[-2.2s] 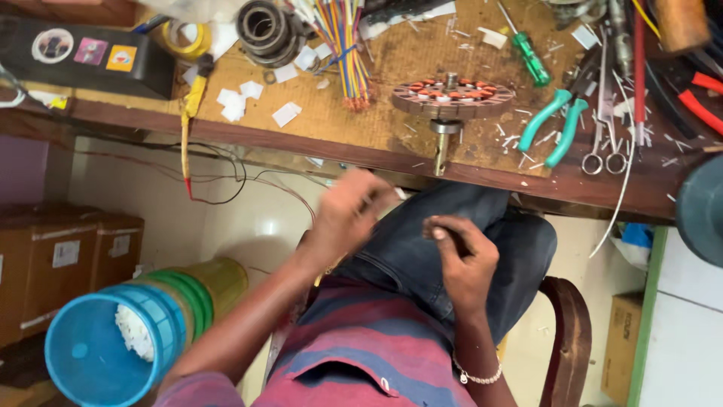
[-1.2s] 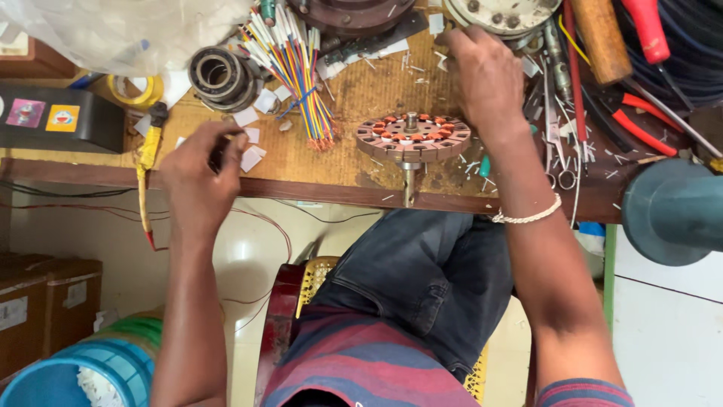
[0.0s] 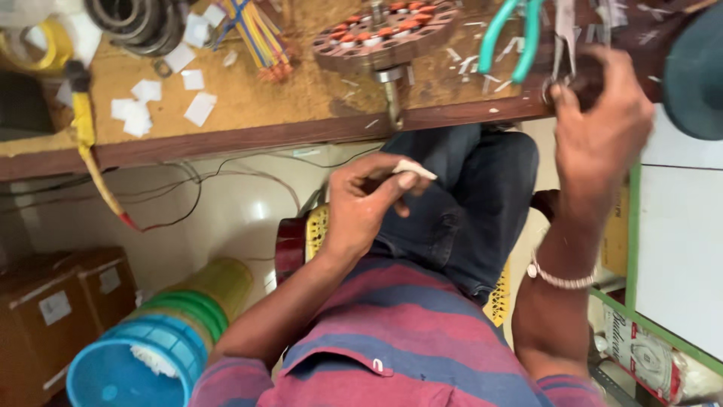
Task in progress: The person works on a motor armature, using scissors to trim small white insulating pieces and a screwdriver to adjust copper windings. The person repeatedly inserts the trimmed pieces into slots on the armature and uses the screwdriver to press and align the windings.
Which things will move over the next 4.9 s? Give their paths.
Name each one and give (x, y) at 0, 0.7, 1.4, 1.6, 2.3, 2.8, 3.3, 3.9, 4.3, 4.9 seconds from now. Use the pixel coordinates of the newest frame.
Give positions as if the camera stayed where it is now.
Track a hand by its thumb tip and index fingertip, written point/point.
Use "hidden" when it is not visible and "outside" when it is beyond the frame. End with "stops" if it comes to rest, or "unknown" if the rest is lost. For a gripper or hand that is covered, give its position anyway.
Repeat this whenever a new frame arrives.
cream insulating paper piece: (415, 170) (447, 153) (440, 149) (445, 144) (462, 183) (472, 198) (466, 185) (435, 174) (436, 184) (438, 168)
steel scissors: (566, 32) (472, 213) (449, 199) (454, 193) (469, 192) (634, 211) (604, 177) (583, 48) stops
left hand: (407, 176)/(414, 169) (436, 156)/(443, 168) (438, 155)/(430, 165) (441, 150)/(434, 160) (462, 185)/(450, 205) (468, 204)/(463, 206) (462, 191)/(463, 178) (430, 175)/(435, 171) (430, 181)/(436, 177) (428, 183)/(435, 167)
right hand: (557, 87)/(591, 51) (462, 292)/(438, 232) (439, 277)/(417, 222) (437, 268)/(421, 220) (445, 276)/(439, 228) (503, 214)/(519, 168) (485, 196)/(495, 163) (557, 76)/(568, 58) (447, 178)/(451, 169) (455, 165)/(448, 160)

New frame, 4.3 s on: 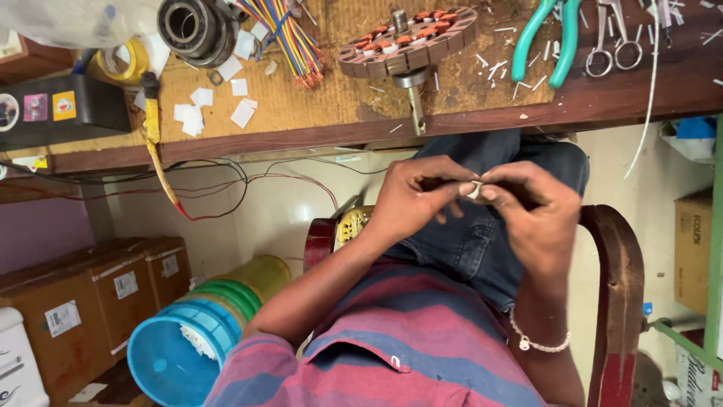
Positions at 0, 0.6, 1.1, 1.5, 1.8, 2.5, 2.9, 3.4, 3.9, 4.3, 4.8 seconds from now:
cream insulating paper piece: (474, 189) (481, 173) (477, 169) (478, 183) (473, 188) (474, 191) (469, 193) (483, 169) (465, 173) (460, 177) (465, 183)
left hand: (467, 186)/(473, 181) (464, 188)/(473, 171) (470, 180)/(472, 162) (471, 189)/(471, 173) (463, 187)/(468, 176) (450, 186)/(474, 173) (463, 202)/(461, 182) (475, 172)/(473, 164) (455, 179)/(460, 168) (449, 181)/(451, 171) (455, 189)/(456, 173)
right hand: (485, 183)/(489, 173) (495, 170)/(488, 165) (485, 171)/(484, 166) (481, 177)/(495, 180) (471, 182)/(487, 184) (484, 186)/(485, 182) (479, 191)/(478, 186) (485, 174)/(488, 166) (462, 172)/(471, 179) (454, 185)/(471, 172) (466, 186)/(471, 177)

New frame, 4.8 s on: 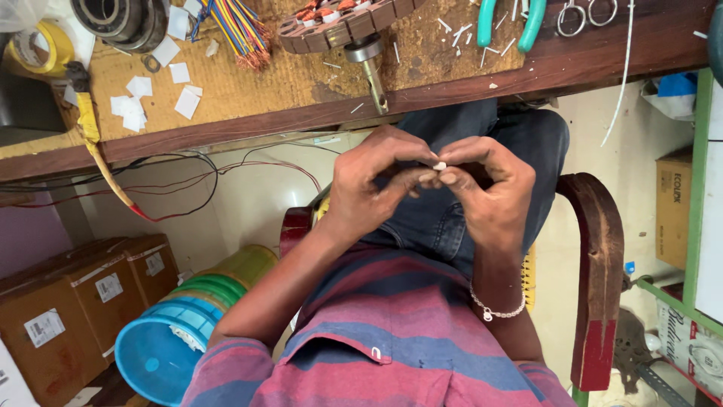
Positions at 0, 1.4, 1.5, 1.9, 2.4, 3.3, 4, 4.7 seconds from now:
cream insulating paper piece: (439, 166) (521, 141) (531, 148) (473, 46) outside outside (347, 14) (365, 24)
motor armature with copper windings: (350, 23) (350, 23) (350, 23) outside outside (296, 16) outside outside
left hand: (429, 172)/(428, 156) (374, 110)/(344, 39) (355, 74)/outside (363, 21)/outside (357, 13)/outside (333, 23)/outside (322, 13)/outside (336, 31)/outside
right hand: (441, 169)/(446, 158) (523, 147)/(530, 144) (538, 147)/(549, 141) (478, 28)/(496, 26) outside outside (341, 8)/outside (360, 29)/(390, 5)

